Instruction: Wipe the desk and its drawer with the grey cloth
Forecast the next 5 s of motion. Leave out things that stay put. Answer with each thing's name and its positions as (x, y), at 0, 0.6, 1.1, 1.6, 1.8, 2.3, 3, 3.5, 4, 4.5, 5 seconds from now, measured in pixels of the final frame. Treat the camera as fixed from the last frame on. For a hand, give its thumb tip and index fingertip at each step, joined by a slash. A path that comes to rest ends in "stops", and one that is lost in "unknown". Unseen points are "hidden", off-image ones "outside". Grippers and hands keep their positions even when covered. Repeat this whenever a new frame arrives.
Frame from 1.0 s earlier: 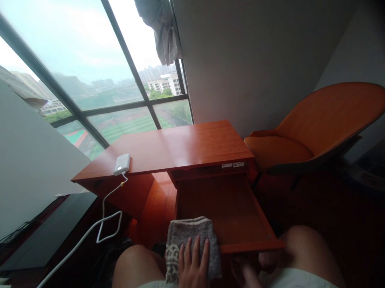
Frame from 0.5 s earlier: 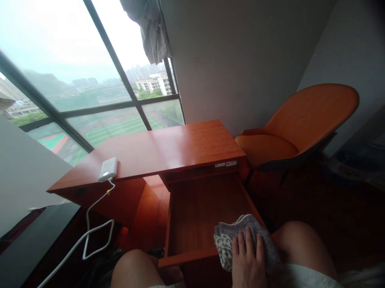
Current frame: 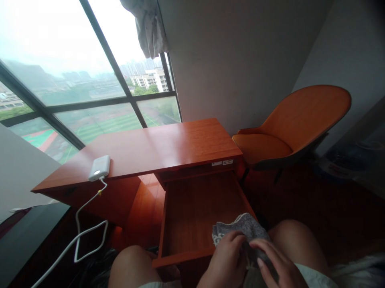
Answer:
grey patterned cloth: (242, 238) (241, 238) (249, 230) (259, 205) (249, 203) (233, 181) (255, 214) (247, 188) (252, 199) (258, 211) (248, 191)
left hand: (243, 254)/(251, 240) (162, 251)/(163, 236) (160, 250)/(161, 240) (160, 251)/(161, 242) (160, 251)/(161, 242) (160, 252)/(161, 243) (159, 252)/(160, 242) (159, 252)/(160, 242) (158, 252)/(161, 241) (158, 249)/(159, 241) (156, 252)/(159, 240)

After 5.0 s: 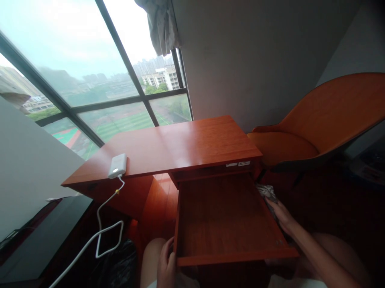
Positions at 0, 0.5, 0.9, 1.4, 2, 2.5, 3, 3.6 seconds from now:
grey patterned cloth: (267, 194) (273, 203) (277, 210) (286, 223) (287, 224) (288, 225) (277, 208) (260, 182)

